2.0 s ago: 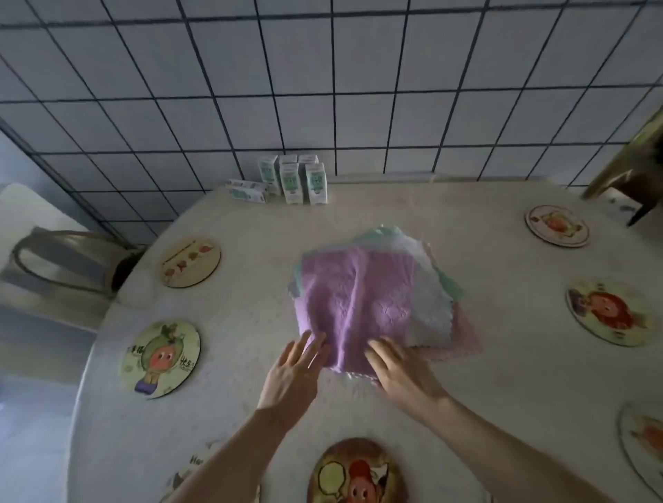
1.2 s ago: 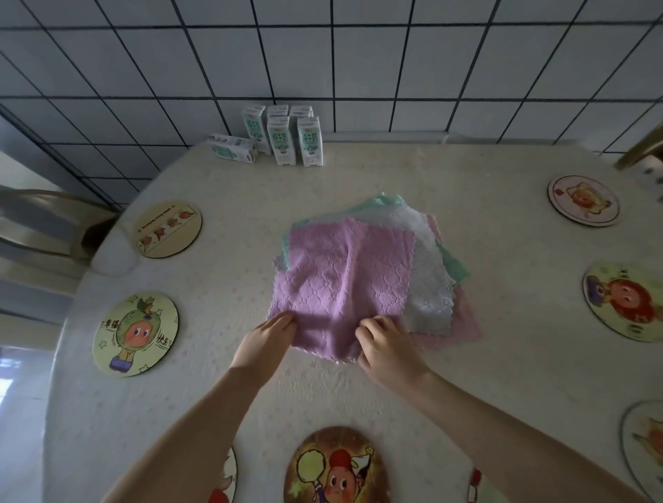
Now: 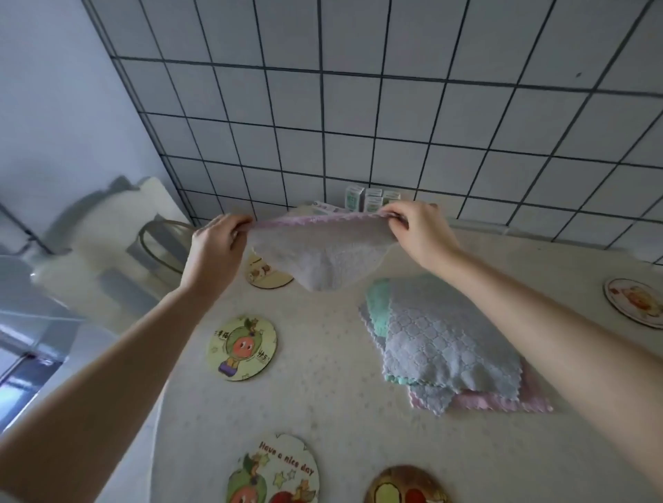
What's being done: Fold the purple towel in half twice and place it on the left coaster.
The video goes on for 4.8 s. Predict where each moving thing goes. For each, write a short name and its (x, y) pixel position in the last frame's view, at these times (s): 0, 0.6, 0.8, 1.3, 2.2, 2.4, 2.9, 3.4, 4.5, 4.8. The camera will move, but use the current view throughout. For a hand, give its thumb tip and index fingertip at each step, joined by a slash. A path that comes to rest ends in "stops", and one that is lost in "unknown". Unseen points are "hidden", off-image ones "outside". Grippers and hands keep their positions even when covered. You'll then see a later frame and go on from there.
purple towel with gray back: (323, 249) (283, 402) (284, 436) (287, 423) (294, 400) (295, 399) (294, 400) (294, 400) (279, 428) (281, 446)
left hand: (241, 229)/(249, 219) (206, 469)/(222, 455) outside (214, 447)/(215, 448) (226, 383)/(228, 382) (231, 374)/(230, 379) (280, 453)/(285, 413) (235, 486)/(238, 440) (310, 486)/(320, 450) (279, 500)/(291, 470)
right hand: (392, 218)/(379, 212) (361, 448)/(337, 431) (372, 497)/(349, 480) (365, 440)/(362, 438) (356, 371)/(359, 375) (355, 370)/(361, 374) (330, 448)/(308, 409) (367, 478)/(341, 437) (329, 471)/(317, 462) (355, 457)/(302, 439)

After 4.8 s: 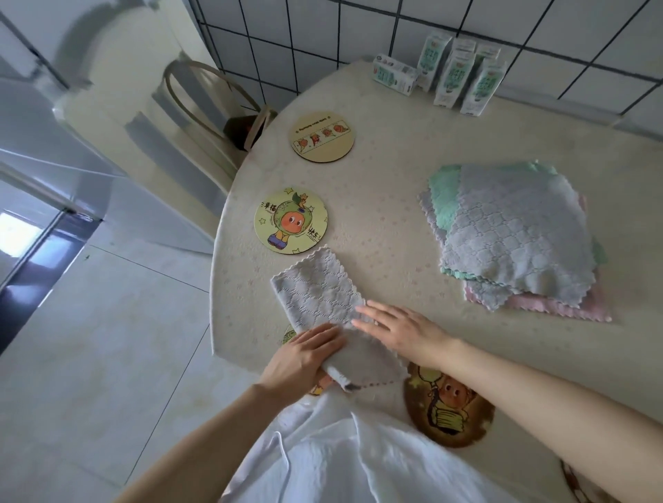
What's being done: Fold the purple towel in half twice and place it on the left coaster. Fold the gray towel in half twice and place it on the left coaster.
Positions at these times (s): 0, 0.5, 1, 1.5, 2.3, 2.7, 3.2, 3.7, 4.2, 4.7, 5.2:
purple towel with gray back: (334, 316) (317, 317) (310, 305) (311, 306) (307, 301) (310, 302) (314, 276) (323, 155) (323, 134) stops
left hand: (336, 359)/(345, 337) (316, 355)/(321, 339) (289, 311)/(293, 310) (271, 294)/(269, 297) (297, 322)/(277, 293) (280, 308)/(270, 289) (285, 273)/(281, 274) (291, 155)/(288, 155) (293, 128)/(290, 129) (292, 152)/(292, 146) (397, 214)/(399, 205)
right hand: (405, 335)/(356, 314) (373, 336)/(358, 337) (339, 294)/(350, 303) (325, 273)/(330, 274) (334, 301)/(343, 274) (344, 298)/(350, 283) (343, 265)/(344, 263) (354, 153)/(351, 143) (352, 129)/(351, 122) (385, 158)/(381, 153) (485, 248)/(480, 235)

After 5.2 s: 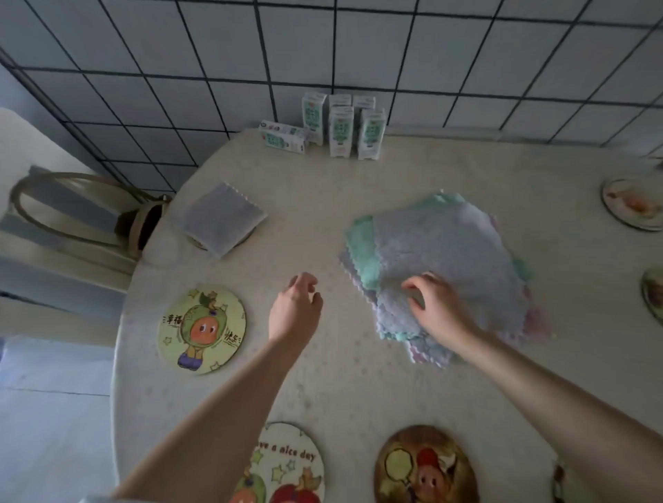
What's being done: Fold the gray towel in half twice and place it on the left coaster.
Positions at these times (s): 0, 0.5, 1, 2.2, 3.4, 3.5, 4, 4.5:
gray towel with purple back: (448, 268) (448, 268) (434, 263) (428, 208) (324, 436) (323, 436) (324, 406) (322, 398)
left hand: (315, 294)/(316, 283) (424, 334)/(434, 319) (432, 329)/(428, 318) (376, 191)/(385, 188) outside outside (239, 406)/(246, 401) (244, 376)/(245, 381)
right hand: (415, 304)/(406, 292) (468, 345)/(469, 326) (468, 332)/(466, 325) (532, 204)/(526, 197) outside outside (400, 371)/(398, 364) (391, 354)/(396, 354)

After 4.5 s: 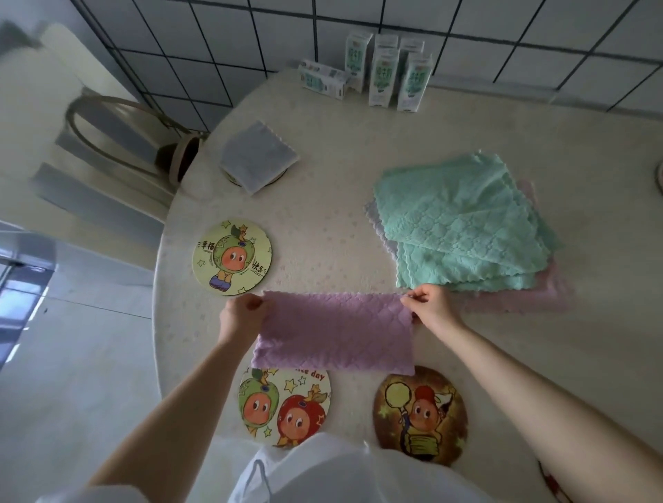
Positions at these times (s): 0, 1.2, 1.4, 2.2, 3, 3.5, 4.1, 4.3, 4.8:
gray towel with purple back: (335, 332) (333, 338) (333, 338) (337, 347) (347, 395) (328, 378) (319, 369) stops
left hand: (267, 302)/(267, 306) (320, 405)/(325, 362) (327, 414)/(330, 368) (294, 395)/(295, 360) (355, 451)/(364, 420) (311, 398)/(320, 411) (290, 386)/(302, 377) (285, 380)/(283, 384) (288, 386)/(276, 357)
right hand: (404, 301)/(409, 303) (402, 399)/(379, 376) (409, 397)/(384, 377) (406, 395)/(385, 389) (418, 398)/(374, 397) (358, 360)/(352, 353) (340, 333)/(356, 340) (340, 329)/(353, 331) (361, 361)/(363, 344)

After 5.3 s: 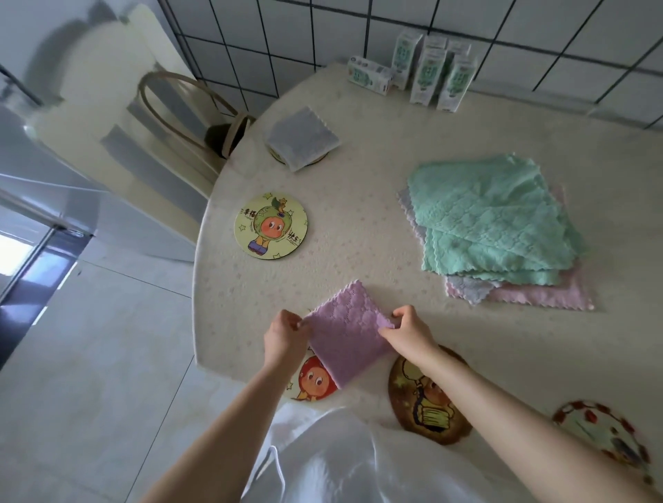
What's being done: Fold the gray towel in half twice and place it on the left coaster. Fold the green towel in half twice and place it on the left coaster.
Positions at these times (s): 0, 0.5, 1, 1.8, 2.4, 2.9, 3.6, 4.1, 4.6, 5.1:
gray towel with purple back: (347, 332) (322, 280) (269, 222) stops
green towel with pink back: (489, 209) (489, 209) (489, 209) (489, 209) (489, 209) (489, 209) (479, 217) (501, 216) (529, 206) (436, 230)
left hand: (305, 320)/(301, 321) (281, 267)/(278, 261) (233, 219)/(228, 217) (251, 215)/(251, 207) (415, 259)/(418, 254) (445, 190)/(443, 181) (436, 173)/(434, 167) (441, 175)/(443, 175) (430, 165)/(435, 160) (349, 212)/(363, 201)
right hand: (381, 327)/(394, 313) (357, 295)/(361, 296) (308, 226)/(305, 222) (389, 258)/(385, 264) (539, 291)/(534, 290) (547, 200)/(538, 195) (519, 171)/(516, 163) (561, 176)/(550, 178) (599, 164)/(593, 161) (547, 227)/(537, 224)

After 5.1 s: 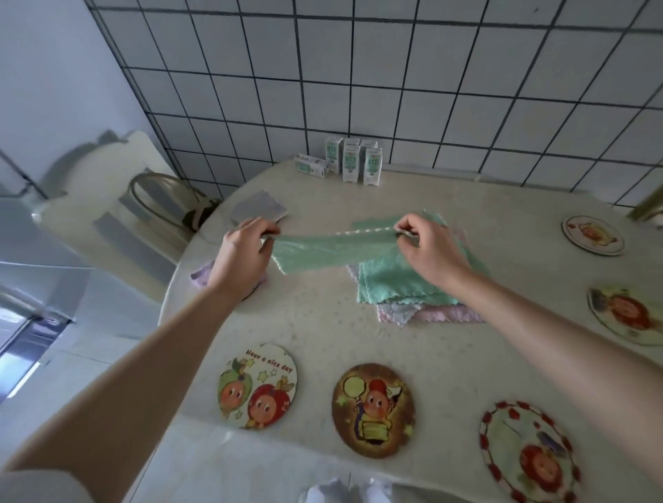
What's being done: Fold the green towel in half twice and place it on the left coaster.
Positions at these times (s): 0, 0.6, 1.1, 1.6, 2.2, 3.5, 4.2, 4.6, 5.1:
green towel with pink back: (334, 250) (324, 374) (329, 373) (333, 361) (333, 361) (331, 355) (331, 352) (333, 352) (338, 379)
left hand: (267, 240)/(276, 232) (248, 427)/(255, 422) (252, 384)/(256, 374) (276, 326)/(274, 325) (283, 317)/(279, 319) (269, 412)/(273, 380) (334, 406)/(330, 371) (364, 391)/(358, 365) (356, 422)/(357, 395)
right hand: (399, 236)/(393, 235) (390, 439)/(377, 428) (399, 397)/(402, 396) (400, 343)/(399, 344) (399, 339)/(399, 343) (411, 433)/(383, 394) (393, 393)/(382, 390) (382, 380)/(373, 383) (388, 380)/(359, 383)

